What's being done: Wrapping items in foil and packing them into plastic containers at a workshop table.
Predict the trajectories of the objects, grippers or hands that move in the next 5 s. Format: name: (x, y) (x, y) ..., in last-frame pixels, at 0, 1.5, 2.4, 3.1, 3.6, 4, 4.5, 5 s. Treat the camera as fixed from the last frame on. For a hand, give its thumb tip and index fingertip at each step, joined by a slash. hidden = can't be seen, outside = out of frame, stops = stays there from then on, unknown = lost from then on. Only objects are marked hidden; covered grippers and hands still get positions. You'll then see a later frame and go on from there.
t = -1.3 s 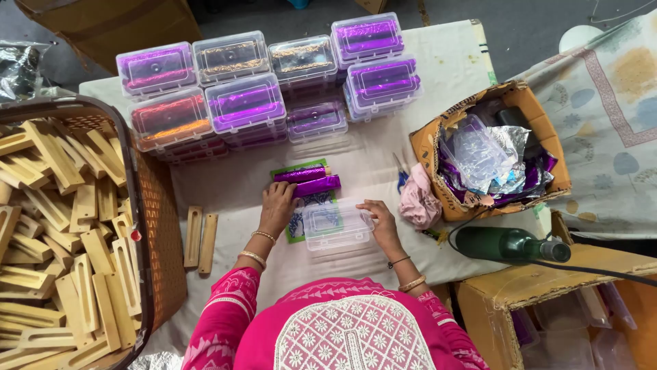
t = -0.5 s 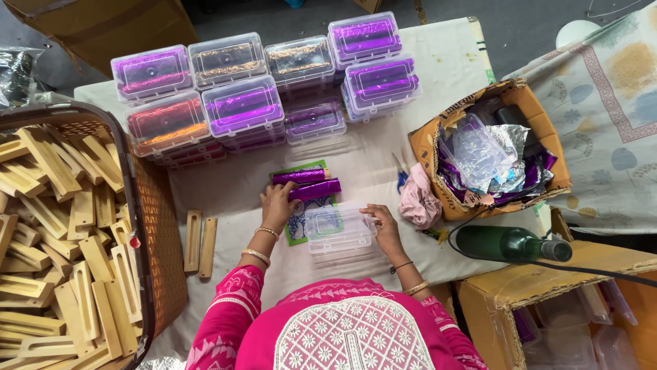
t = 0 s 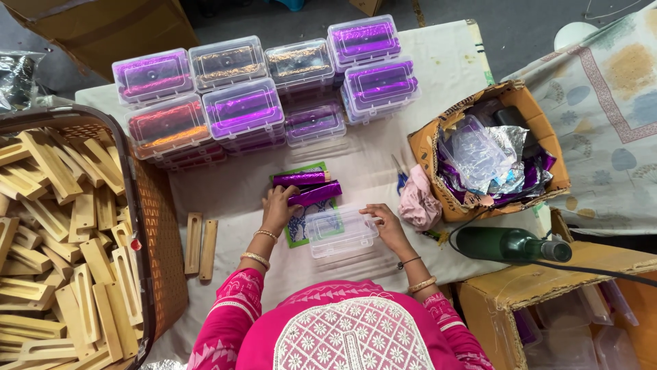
clear plastic container with hinged lid: (341, 231) (337, 228) (317, 209) stops
purple foil-wrapped piece: (315, 194) (309, 203) (316, 210) (325, 198) (320, 197) stops
left hand: (301, 208)/(297, 194) (291, 218)/(286, 203) (296, 225)/(292, 211) (308, 207)/(308, 193) (306, 209)/(305, 202) (291, 203)/(283, 193) (288, 195)/(285, 194) (288, 206)/(285, 197)
right hand: (372, 225)/(360, 211) (370, 216)/(360, 201) (343, 180)/(341, 177) (342, 180)/(338, 177) (344, 194)/(343, 176) (341, 196)/(345, 183) stops

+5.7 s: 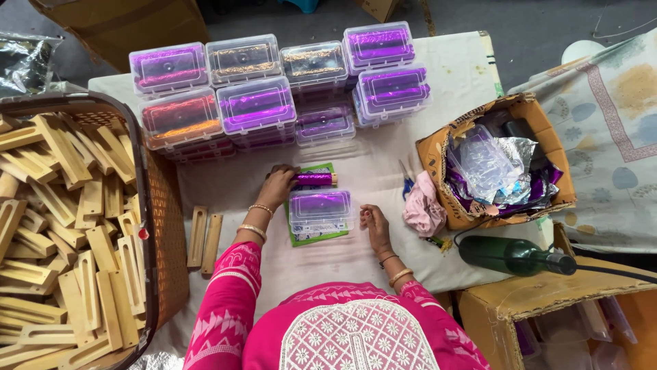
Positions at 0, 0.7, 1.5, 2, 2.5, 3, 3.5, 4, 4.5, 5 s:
clear plastic container with hinged lid: (320, 211) (320, 211) (320, 211) (314, 210) (317, 209) (315, 210) (319, 213) (319, 213) (321, 214) (335, 174)
purple foil-wrapped piece: (320, 202) (320, 202) (320, 202) (320, 202) (320, 202) (320, 202) (318, 206) (318, 206) (319, 206) (334, 166)
purple foil-wrapped piece with exposed wooden tip: (312, 179) (312, 182) (259, 205) (300, 233) (321, 216) (317, 216) (318, 219) (318, 220) (319, 219) (334, 179)
left hand: (297, 181)/(299, 169) (299, 188)/(300, 176) (252, 219)/(246, 207) (287, 243)/(284, 231) (310, 223)/(310, 209) (302, 229)/(299, 216) (296, 231)/(289, 216) (298, 231)/(291, 215) (294, 232)/(290, 218) (267, 251)/(262, 231)
right hand: (366, 211)/(362, 207) (357, 214)/(357, 213) (353, 229)/(360, 209) (340, 191)/(341, 186) (339, 186)/(341, 184) (341, 208)/(343, 198) (345, 229)/(343, 219) (346, 228)/(347, 211) (344, 227)/(353, 209) (361, 191)/(371, 176)

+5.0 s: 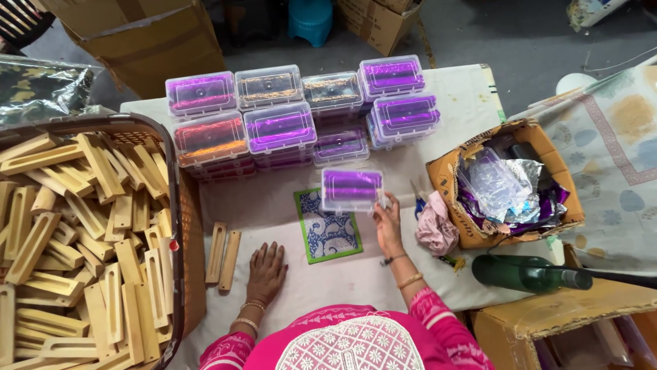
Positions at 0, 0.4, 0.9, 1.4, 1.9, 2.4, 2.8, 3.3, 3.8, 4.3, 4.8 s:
clear plastic container with hinged lid: (352, 190) (343, 149) (345, 138) stops
purple foil-wrapped piece: (352, 182) (343, 141) (344, 131) (336, 122) hidden hidden hidden hidden hidden hidden hidden
purple foil-wrapped piece with exposed wooden tip: (352, 193) (344, 152) (346, 141) (337, 133) hidden hidden hidden hidden hidden hidden hidden
pink cloth: (436, 226) (436, 226) (436, 226) (436, 226) (427, 207) (387, 221) (389, 223) (379, 214) (369, 237) (327, 255) (338, 247)
slotted wooden piece: (216, 253) (216, 253) (216, 253) (216, 253) (216, 253) (216, 253) (216, 253) (223, 245) (281, 237) (319, 249) (315, 255)
left hand: (285, 265)/(281, 245) (287, 263)/(283, 243) (286, 262)/(282, 242) (281, 259)/(278, 241) (281, 257)/(278, 239) (282, 260)/(279, 242) (240, 261)/(231, 243) (235, 263)/(226, 252) (284, 252)/(276, 239) (324, 264)/(321, 246) (315, 263)/(306, 241)
right hand: (377, 206)/(386, 192) (367, 161)/(375, 154) (367, 151)/(374, 153) (361, 194)/(363, 191) (431, 221)/(429, 210) (381, 250)/(383, 236) (390, 243)/(392, 221) (386, 228)/(397, 216) (372, 243)/(380, 233) (330, 274)/(331, 254) (343, 267)/(336, 246)

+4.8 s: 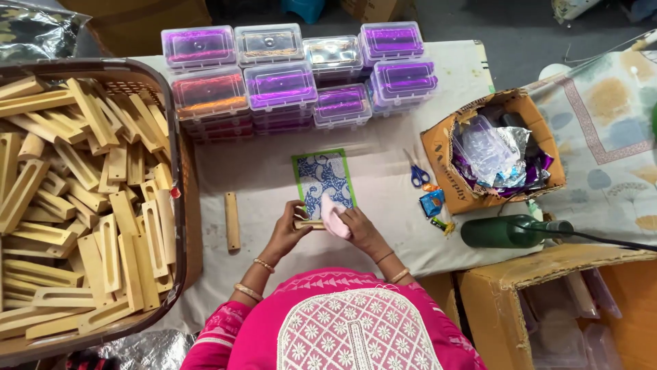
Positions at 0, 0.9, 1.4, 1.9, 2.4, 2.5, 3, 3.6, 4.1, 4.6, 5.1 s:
pink cloth: (335, 216) (389, 223) (358, 223) (327, 193) (302, 232) (311, 227) (332, 241) (376, 232) (305, 228) (239, 197) hidden
slotted wooden piece: (311, 224) (320, 185) stops
slotted wooden piece: (232, 221) (232, 221) (226, 209) (267, 216) (316, 217) (320, 217) (315, 264) (335, 199) (323, 206) stops
left hand: (314, 228)/(305, 206) (310, 199)/(305, 181) (248, 225)/(225, 211) (263, 218)/(266, 202) (302, 219)/(312, 216) (308, 224)/(316, 222) (325, 247)/(333, 247) (322, 206)/(333, 196) (299, 231)/(304, 217) (269, 222)/(275, 209) (319, 256)/(328, 242)
right hand: (341, 232)/(335, 212) (381, 220)/(395, 211) (366, 240)/(363, 219) (324, 210)/(329, 188) (309, 256)/(307, 244) (313, 245)/(312, 228) (328, 256)/(334, 238) (374, 245)/(375, 230) (330, 244)/(327, 239) (411, 266)/(412, 264) (597, 350)/(594, 348)

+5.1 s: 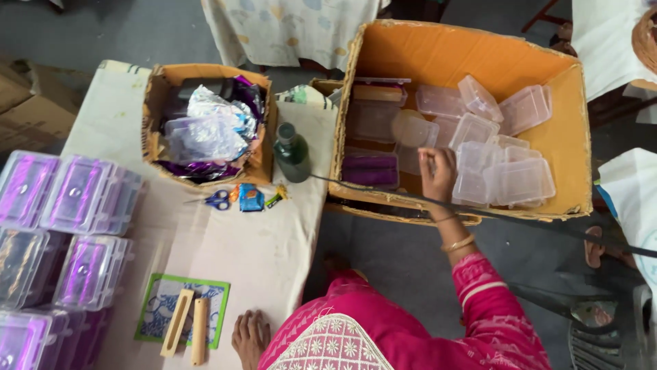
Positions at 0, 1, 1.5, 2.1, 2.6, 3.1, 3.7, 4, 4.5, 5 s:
clear plastic container of purple foil sheets: (370, 171) (370, 171) (370, 171) (385, 162) (380, 159) (378, 154) (376, 153) (378, 148) (376, 139) (381, 144)
purple and silver foil sheets: (370, 171) (370, 171) (370, 171) (386, 163) (381, 160) (379, 155) (377, 154) (377, 149) (373, 156) (379, 157)
left hand: (267, 325)/(256, 310) (272, 316)/(260, 306) (273, 316)/(261, 305) (272, 320)/(259, 307) (273, 320)/(260, 306) (273, 323)/(260, 310) (279, 320)/(265, 307) stops
right hand: (421, 154)/(420, 152) (398, 174)/(401, 161) (415, 165)/(419, 153) (401, 164)/(405, 145) (403, 166)/(413, 148) (401, 163)/(410, 151) (397, 164)/(398, 165) (380, 156)/(374, 161) (367, 139)/(362, 137) (377, 126)/(371, 129)

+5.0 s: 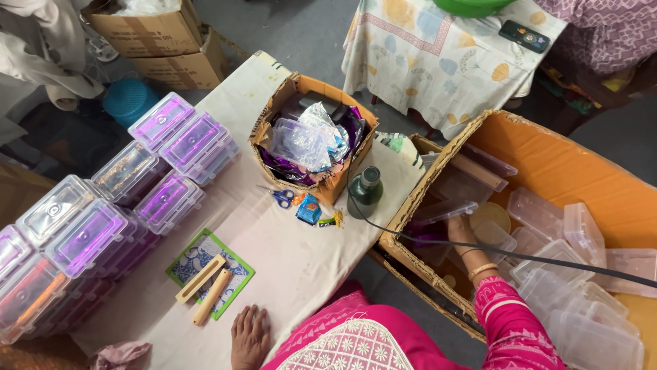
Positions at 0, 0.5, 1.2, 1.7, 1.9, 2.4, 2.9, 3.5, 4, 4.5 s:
purple and silver foil sheets: (430, 234) (432, 224) (443, 231) (440, 236) (439, 238) (436, 234) (433, 226) (437, 229) (435, 284) (288, 276)
left hand: (268, 328)/(263, 309) (267, 330)/(262, 308) (267, 327)/(263, 306) (268, 327)/(265, 305) (267, 327)/(264, 305) (267, 327)/(263, 304) (266, 326)/(262, 307) (264, 326)/(261, 306) (272, 319)/(267, 303) (234, 306)/(247, 288)
right hand: (445, 205)/(439, 205) (449, 216)/(440, 207) (444, 231)/(435, 223) (441, 234)/(432, 233) (450, 221)/(433, 230) (453, 231)/(443, 220) (444, 225)/(435, 211) (456, 214)/(460, 212) (433, 267)/(432, 267) (272, 246)/(264, 252)

